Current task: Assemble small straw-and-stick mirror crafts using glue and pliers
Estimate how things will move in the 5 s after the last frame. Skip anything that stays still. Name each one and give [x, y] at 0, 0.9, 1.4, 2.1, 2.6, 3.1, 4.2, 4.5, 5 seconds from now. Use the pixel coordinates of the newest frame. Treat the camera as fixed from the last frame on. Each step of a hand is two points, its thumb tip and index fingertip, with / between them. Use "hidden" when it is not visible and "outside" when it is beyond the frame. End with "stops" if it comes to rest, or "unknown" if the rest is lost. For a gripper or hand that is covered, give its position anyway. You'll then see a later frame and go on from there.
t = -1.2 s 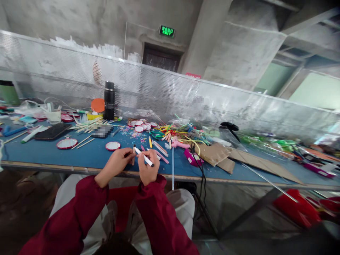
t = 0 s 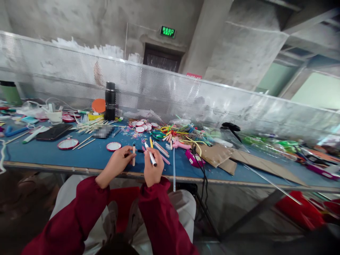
white marker: [151, 155] [156, 154] [156, 155] [158, 156] [155, 161] [147, 165] [154, 152] hidden hidden
black marker cap: [140, 151] [140, 151] [140, 151] [141, 150] [138, 153] [136, 159] hidden hidden hidden
left hand: [137, 154]/[136, 153] [134, 155]/[130, 155] [135, 154]/[131, 155] [140, 151]/[140, 150] [137, 151]/[137, 151] [137, 157]/[137, 157] [134, 156]/[127, 157] [130, 154]/[127, 155] [126, 154]/[128, 154]
right hand: [148, 152]/[146, 150] [161, 159]/[154, 154] [159, 159]/[154, 153] [164, 159]/[163, 155] [161, 167]/[156, 163] [154, 170]/[149, 167] [156, 156]/[155, 151] [145, 152]/[148, 152] [148, 149]/[148, 151]

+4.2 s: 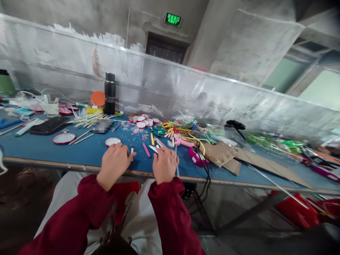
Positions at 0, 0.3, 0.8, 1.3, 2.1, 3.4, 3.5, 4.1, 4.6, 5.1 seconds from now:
small wooden stick with black tip: [132, 152] [133, 151] [132, 153] [127, 137] [129, 140] [133, 145] stops
pink marker: [146, 149] [146, 149] [144, 145] [148, 142] [149, 150] [142, 153] stops
left hand: [133, 153]/[127, 154] [129, 151]/[127, 151] [126, 151]/[127, 151] [128, 140]/[129, 143] [133, 144]/[132, 150] [134, 150]/[131, 156] stops
right hand: [156, 154]/[156, 148] [146, 149]/[149, 149] [149, 146]/[149, 148] [149, 145]/[149, 139] [146, 144]/[144, 143] [140, 148]/[139, 153] stops

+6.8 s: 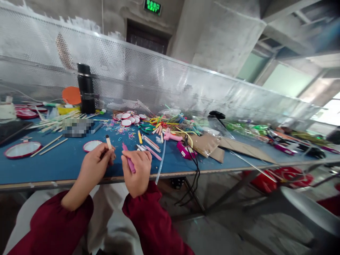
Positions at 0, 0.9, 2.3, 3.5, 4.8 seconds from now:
small wooden stick with black tip: [109, 144] [113, 146] [112, 144] [85, 136] [116, 150]
yellow marker: [140, 137] [140, 137] [140, 137] [117, 186] [131, 157]
left hand: [114, 150]/[114, 153] [117, 151]/[116, 157] [114, 149]/[115, 155] [96, 142]/[90, 148] [120, 154]/[118, 158]
right hand: [124, 156]/[122, 154] [155, 153]/[154, 154] [143, 138]/[145, 140] [109, 183]/[104, 180] [128, 149]/[128, 155]

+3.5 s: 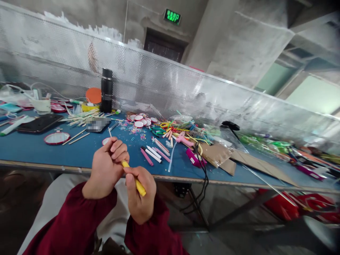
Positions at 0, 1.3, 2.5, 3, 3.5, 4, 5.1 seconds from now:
small wooden stick with black tip: [110, 133] [130, 148] stops
yellow marker: [134, 179] [145, 156] [142, 156] stops
left hand: [117, 139]/[113, 143] [134, 152]/[132, 156] [133, 154]/[130, 159] stops
right hand: [127, 176]/[123, 172] [143, 149]/[142, 154] [140, 150]/[140, 155] stops

